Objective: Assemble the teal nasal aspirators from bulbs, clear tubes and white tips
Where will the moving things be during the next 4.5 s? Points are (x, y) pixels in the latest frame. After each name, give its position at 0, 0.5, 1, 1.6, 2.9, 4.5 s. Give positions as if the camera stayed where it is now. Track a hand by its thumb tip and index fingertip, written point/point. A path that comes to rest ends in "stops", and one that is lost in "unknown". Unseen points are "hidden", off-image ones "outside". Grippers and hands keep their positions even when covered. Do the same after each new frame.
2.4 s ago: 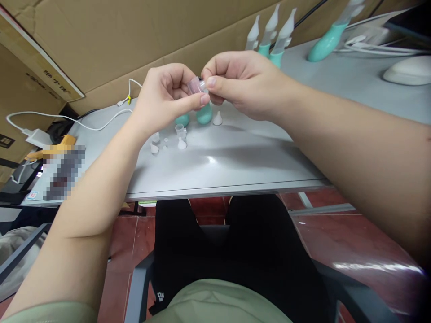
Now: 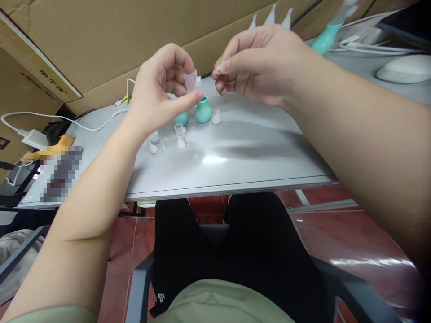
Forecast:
clear plastic tube: (192, 82) (208, 115) (212, 127) (212, 125) (206, 126) (206, 126)
white cone tip: (216, 118) hidden hidden (219, 118) (202, 82) (195, 81)
left hand: (220, 101)/(200, 85) (210, 118)/(202, 117) (205, 131)/(202, 129) (208, 130)/(205, 127) (205, 107)/(202, 86) (204, 92)/(195, 84)
right hand: (212, 76)/(225, 68) (216, 116)/(212, 115) (222, 130)/(213, 127) (223, 113)/(220, 112) (191, 85)/(207, 72) (198, 81)/(189, 82)

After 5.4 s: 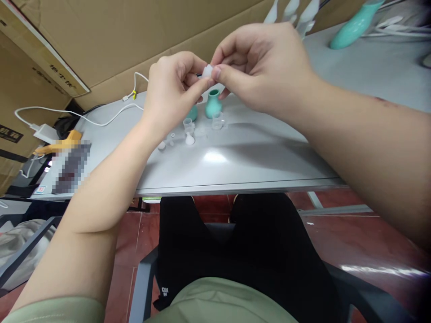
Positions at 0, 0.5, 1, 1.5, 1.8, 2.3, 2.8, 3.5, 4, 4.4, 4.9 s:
white cone tip: (207, 73) (211, 66) (229, 77) (223, 130) (224, 133) stops
white cone tip: (162, 145) (162, 145) (162, 145) (162, 145) (162, 145) (162, 145) (162, 145) (162, 145) (164, 138) (160, 127) (156, 116)
left hand: (223, 80)/(208, 79) (215, 74)/(214, 74) (217, 85)/(230, 87) (215, 129)/(215, 134) (215, 130)/(217, 135) (220, 116)/(220, 115) (160, 104)/(157, 115) (161, 141)/(159, 144) (162, 141)/(161, 140) (166, 130)/(156, 127) (160, 128)/(145, 123)
right hand: (215, 73)/(209, 74) (211, 68)/(221, 59) (237, 60)/(232, 71) (234, 125)/(232, 124) (234, 127)/(231, 130) (236, 96)/(235, 103) (211, 93)/(219, 97) (175, 128)/(181, 138) (175, 137)/(176, 146) (175, 129)/(175, 140) (162, 110)/(162, 109)

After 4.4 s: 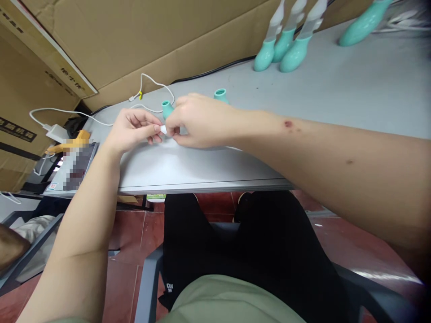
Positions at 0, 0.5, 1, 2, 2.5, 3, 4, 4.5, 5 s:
white cone tip: (164, 130) (160, 120) (163, 117) (163, 116) (165, 119) (165, 120) (165, 123) (163, 117) (161, 115)
left hand: (170, 132)/(160, 129) (164, 130)/(150, 125) (166, 129)/(153, 115) (169, 126)/(155, 112) (169, 126)/(162, 115) (169, 128)/(161, 116) (167, 136)/(157, 121) (164, 128)/(156, 115) (164, 124)/(156, 113)
right hand: (179, 131)/(179, 141) (166, 113)/(166, 112) (162, 114)/(162, 114) (162, 117)/(164, 120) (165, 126)/(169, 120) (165, 126)/(170, 121) (161, 130)/(169, 124) (165, 117)/(168, 119) (162, 115)/(168, 117)

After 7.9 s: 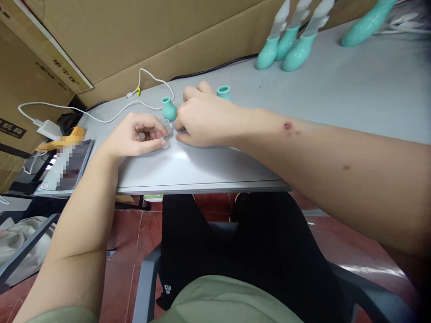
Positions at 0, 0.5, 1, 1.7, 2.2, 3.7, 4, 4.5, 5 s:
clear plastic tube: (168, 128) (165, 126) (159, 115) (159, 111) (158, 112) (156, 102) (168, 107) (164, 111) (175, 85)
left hand: (166, 146)/(166, 141) (167, 134)/(167, 124) (165, 126)/(166, 110) (168, 121)/(166, 103) (168, 124)/(166, 108) (160, 110)/(161, 92) (158, 106)/(165, 102) (169, 111)/(165, 109) (186, 87)/(174, 85)
right hand: (176, 136)/(188, 136) (181, 128)/(185, 138) (171, 111)/(171, 114) (168, 113)/(167, 113) (166, 111)/(166, 114) (163, 109)/(164, 106) (173, 108)/(166, 108) (170, 114)/(166, 113) (178, 93)/(185, 84)

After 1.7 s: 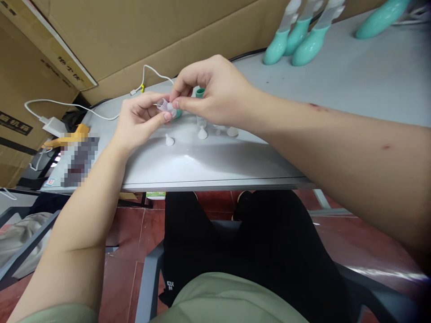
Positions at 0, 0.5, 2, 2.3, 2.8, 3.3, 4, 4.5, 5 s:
clear plastic tube: (166, 107) (166, 108) (164, 97) (175, 103) (171, 107) (183, 80) (190, 75) (189, 71) (184, 76)
teal bulb: (177, 113) (177, 113) (177, 113) (177, 113) (177, 113) (177, 113) (173, 107) (171, 102) (168, 95)
left hand: (175, 118)/(172, 99) (175, 121)/(173, 105) (167, 106)/(168, 88) (165, 102)/(171, 99) (177, 107)/(171, 106) (195, 82)/(181, 81) (179, 110)/(174, 108) unknown
right hand: (176, 110)/(175, 109) (174, 108)/(174, 110) (170, 106)/(172, 102) (180, 104)/(173, 104) (177, 110)/(173, 109) (185, 89)/(194, 78) (197, 84)/(186, 77) (195, 81)/(191, 67) (190, 82)/(187, 67)

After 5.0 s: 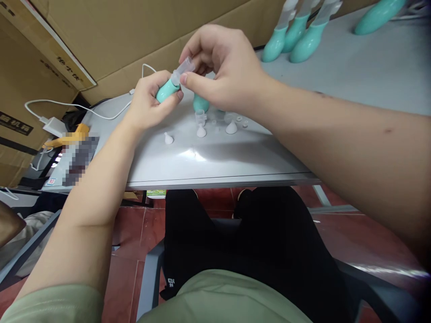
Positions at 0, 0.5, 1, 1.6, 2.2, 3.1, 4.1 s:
white cone tip: (168, 138) (168, 138) (168, 138) (168, 138) (168, 138) (168, 138) (183, 81)
clear plastic tube: (182, 72) (182, 79) (184, 92) (185, 96) (185, 95) (172, 72) (167, 70)
teal bulb: (167, 91) (163, 91) (165, 98) (168, 101) (171, 100) (160, 85) (166, 95)
left hand: (186, 96)/(165, 96) (184, 94)/(168, 94) (177, 104)/(167, 102) (173, 109)/(165, 104) (173, 111)/(168, 101) (173, 90)/(163, 89) (170, 88)/(169, 79)
right hand: (188, 79)/(185, 63) (192, 89)/(187, 79) (192, 99)/(192, 93) (191, 99)/(192, 97) (191, 101)/(190, 97) (173, 130)/(168, 128) (187, 80)/(190, 77)

